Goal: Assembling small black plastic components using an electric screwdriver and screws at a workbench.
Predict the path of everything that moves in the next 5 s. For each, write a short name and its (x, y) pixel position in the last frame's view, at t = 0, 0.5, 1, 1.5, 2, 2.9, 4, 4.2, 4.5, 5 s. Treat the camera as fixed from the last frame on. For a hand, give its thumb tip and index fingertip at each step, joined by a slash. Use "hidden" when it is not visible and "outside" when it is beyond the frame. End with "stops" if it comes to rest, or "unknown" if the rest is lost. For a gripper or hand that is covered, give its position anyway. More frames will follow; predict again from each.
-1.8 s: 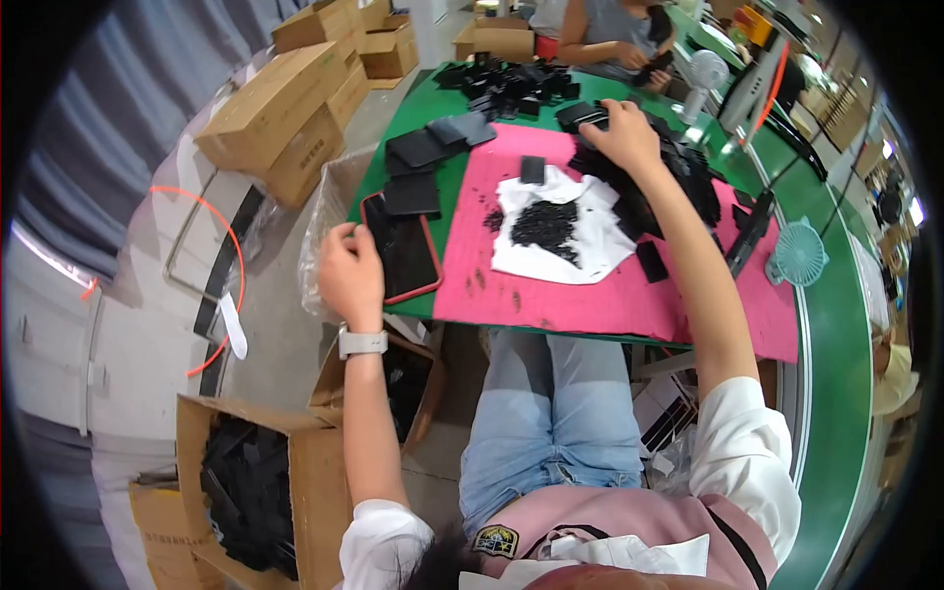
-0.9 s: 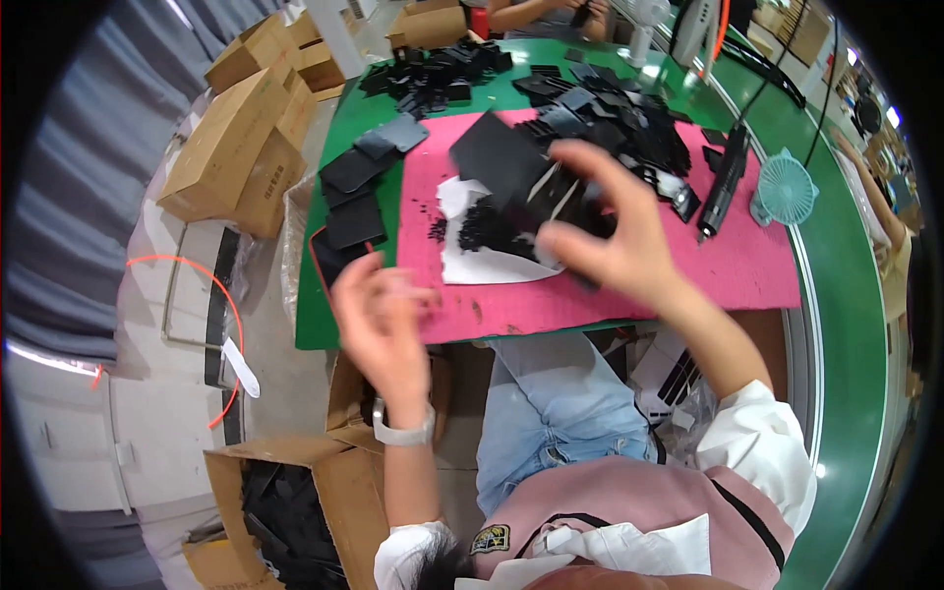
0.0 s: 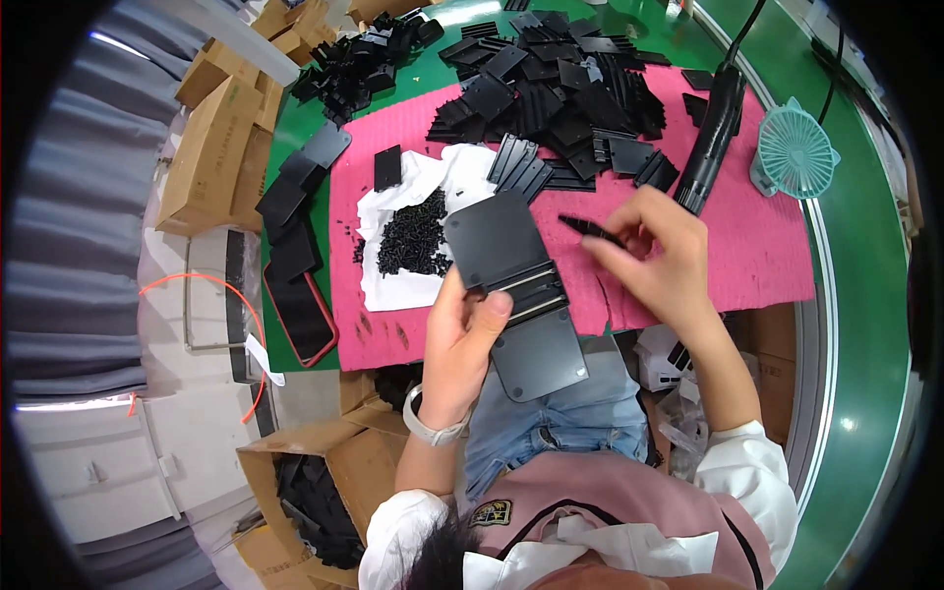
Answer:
black hinged phone stand: (518, 295) (536, 300) (573, 280) (577, 269) stops
small black cover plate: (590, 230) (568, 290) (575, 278) (582, 268) stops
black electric screwdriver: (711, 140) (711, 140) (711, 140) (708, 142) (706, 118) (759, 368) (760, 308) (796, 257) (782, 226) (755, 213)
left hand: (506, 291)/(499, 247) (529, 287)/(532, 249) (516, 274)/(492, 242) (408, 206)/(398, 209) (413, 201)/(406, 204) (578, 367)/(576, 353) (606, 394)/(596, 371) (572, 293)/(544, 251) (560, 258)/(531, 230) (563, 263)/(539, 237)
right hand: (591, 253)/(611, 230) (571, 323)/(583, 296) (590, 309)/(604, 284) (706, 119)/(740, 126) (693, 93)/(701, 94) (856, 422)/(828, 327) (857, 265)/(795, 220) (861, 249)/(811, 183) (785, 227)/(724, 150) (749, 241)/(704, 160)

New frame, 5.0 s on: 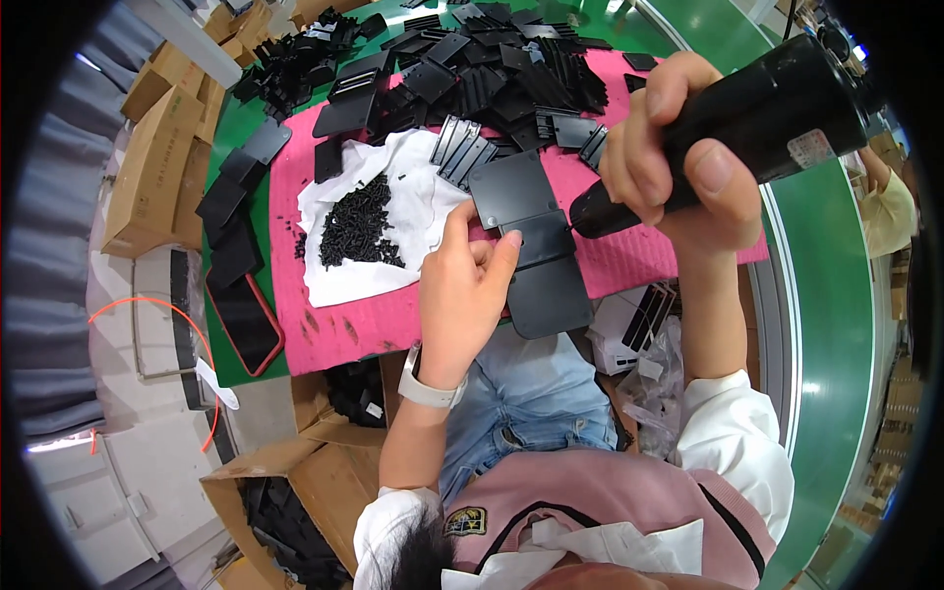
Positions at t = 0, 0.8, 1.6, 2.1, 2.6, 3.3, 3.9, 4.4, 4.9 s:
black electric screwdriver: (715, 137) (693, 134) (770, 286) (747, 276) (705, 221) (653, 132) (592, 111) (584, 110) (649, 130)
left hand: (513, 238)/(485, 216) (516, 235)/(485, 222) (455, 246)/(452, 239) (516, 302)/(510, 290) (532, 310)/(516, 270) (510, 243)/(488, 212) (513, 252)/(493, 220) (516, 255)/(495, 225) (520, 269)/(485, 221)
right hand: (713, 164)/(657, 101) (629, 176)/(617, 143) (799, 349)/(760, 239) (856, 316)/(812, 213) (824, 194)/(743, 130) (654, 164)/(572, 105) (545, 163)/(531, 115) (570, 186)/(526, 118) (629, 98)/(620, 81)

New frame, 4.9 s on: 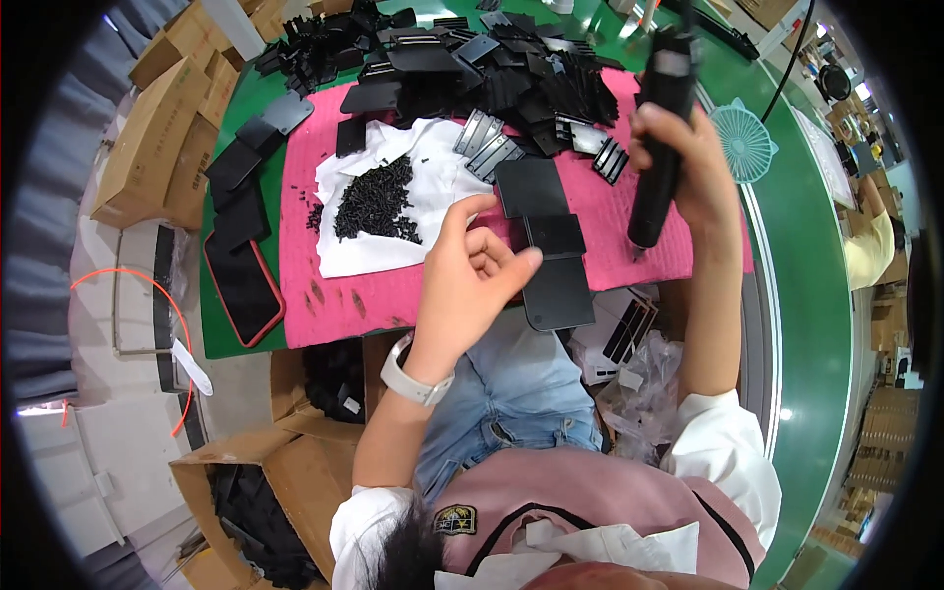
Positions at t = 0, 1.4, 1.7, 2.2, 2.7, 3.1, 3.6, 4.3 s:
black hinged phone stand: (546, 240) (378, 353) (254, 490) hidden hidden hidden hidden hidden
black electric screwdriver: (661, 140) (661, 162) stops
black hinged phone stand: (420, 52) hidden hidden (355, 99) (379, 153) (416, 318) (433, 305) (455, 300)
small black cover plate: hidden hidden hidden hidden hidden hidden (488, 207) (469, 287)
left hand: (531, 257)/(500, 211) (329, 376)/(344, 368) (242, 514)/(241, 503) (290, 485)/(278, 497) (309, 375)/(302, 319) (381, 316)/(379, 279) (399, 303)/(409, 267) (440, 306)/(436, 263)
right hand: (646, 111)/(637, 96) (536, 319)/(510, 313) (473, 378)/(472, 365) (398, 98)/(373, 60) (462, 202)/(423, 153) (501, 248)/(473, 209) (518, 226)/(507, 202) (501, 305)/(493, 271)

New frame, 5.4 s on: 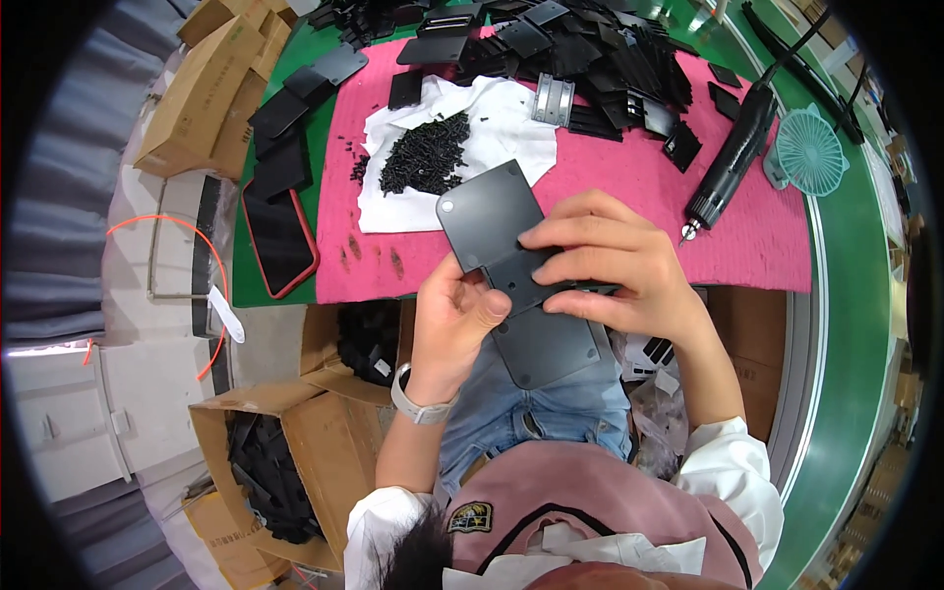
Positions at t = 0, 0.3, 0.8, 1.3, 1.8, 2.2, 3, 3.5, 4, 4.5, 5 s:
black electric screwdriver: (732, 156) (732, 156) (723, 155) (724, 122) (804, 148) (840, 277) (821, 285) (810, 264) (794, 206) (784, 131) (752, 91)
black hinged phone stand: (521, 276) (571, 218) (576, 206) stops
small black cover plate: (528, 277) (576, 216) (582, 205) stops
left hand: (506, 299)/(502, 237) (473, 185)/(443, 160) (426, 132)/(417, 132) (423, 132)/(411, 135) (453, 143)/(464, 145) (585, 257)/(595, 248) (606, 285)/(605, 272) (599, 297)/(599, 282) (595, 275)/(591, 269) (560, 219)/(553, 209) (560, 221)/(556, 209)
right hand: (558, 303)/(555, 268) (599, 246)/(605, 219) (734, 126)/(763, 140) (724, 92)/(716, 91) (841, 152)/(782, 54) unknown

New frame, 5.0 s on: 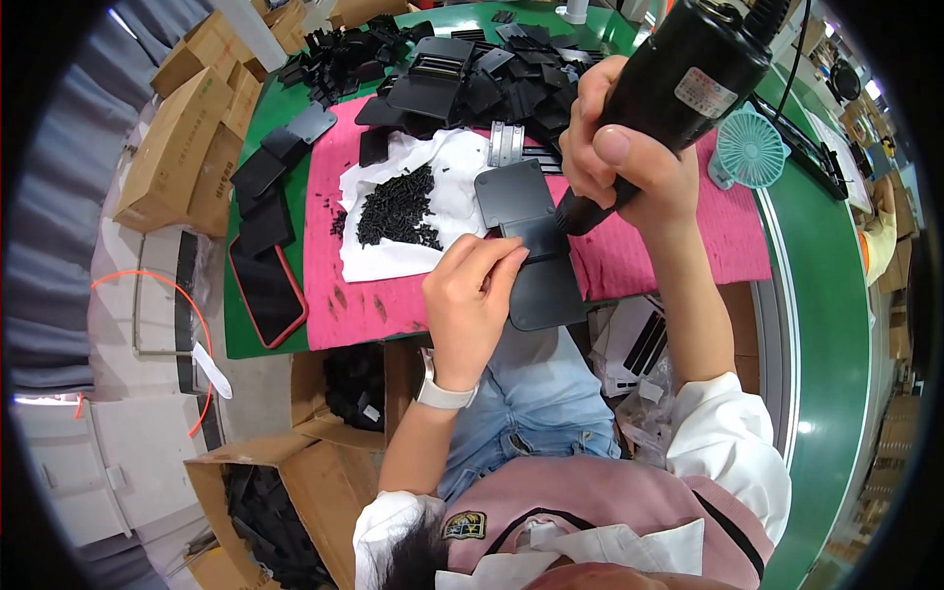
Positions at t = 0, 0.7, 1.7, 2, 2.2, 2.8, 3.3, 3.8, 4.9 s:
black electric screwdriver: (661, 115) (733, 201) (675, 246) (644, 148) (610, 137) (596, 129) (588, 132) (732, 308) (780, 303)
black hinged phone stand: (531, 243) (527, 240) (527, 240) (532, 246) (532, 247) (535, 252) (538, 251) (442, 283) hidden
left hand: (518, 254)/(513, 245) (507, 260)/(507, 251) (529, 283)/(511, 240) (510, 247)/(491, 231) (517, 245)/(498, 233) (514, 245)/(501, 242) (520, 247)/(502, 237) (456, 313)/(417, 282) (454, 95)/(405, 52)
right hand: (594, 132)/(584, 105) (831, 217)/(761, 128) (827, 244)/(762, 154) (670, 141)/(600, 87) (584, 139)/(546, 95) (516, 178)/(515, 133) (511, 199)/(520, 150) (845, 272)/(823, 207) (749, 313)/(728, 253)

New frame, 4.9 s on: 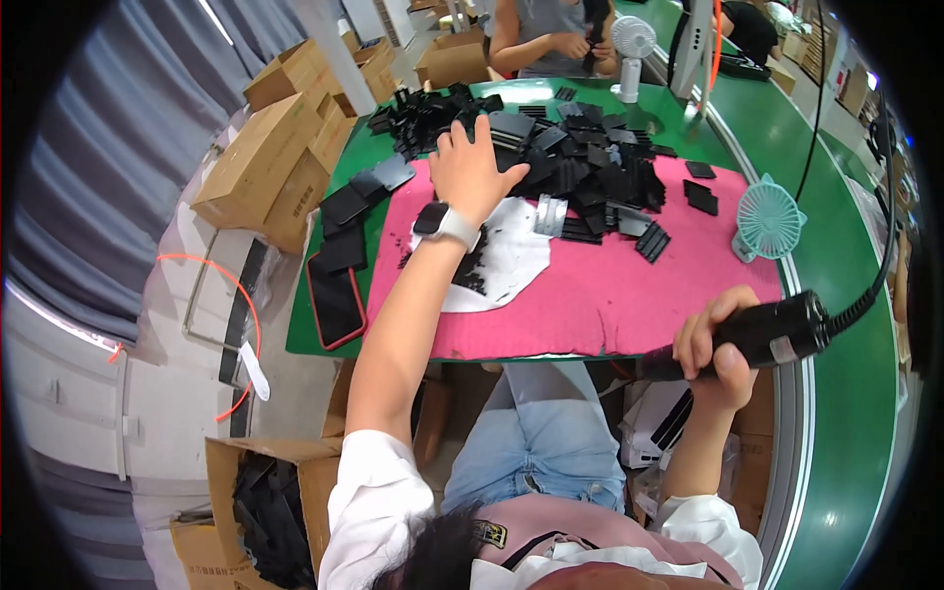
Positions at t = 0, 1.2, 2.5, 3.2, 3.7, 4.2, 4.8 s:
black electric screwdriver: (740, 339) (672, 224) (672, 224) (697, 232) (694, 210) (680, 246) (648, 253)
black hinged phone stand: (499, 137) (534, 303) (542, 325) stops
small black cover plate: hidden (606, 206) (529, 312) (541, 316) stops
left hand: (514, 165)/(477, 123) (548, 350)/(509, 287) (532, 357)/(521, 331) (458, 239)/(449, 241) (476, 240)/(473, 239) (534, 320)/(542, 315) (536, 336)/(537, 329)
right hand: (726, 357)/(717, 308) (626, 223)/(614, 186) (565, 309)/(573, 300) (685, 207)/(719, 211) (716, 179)/(687, 161) (795, 253)/(700, 142) (737, 236)/(650, 187)

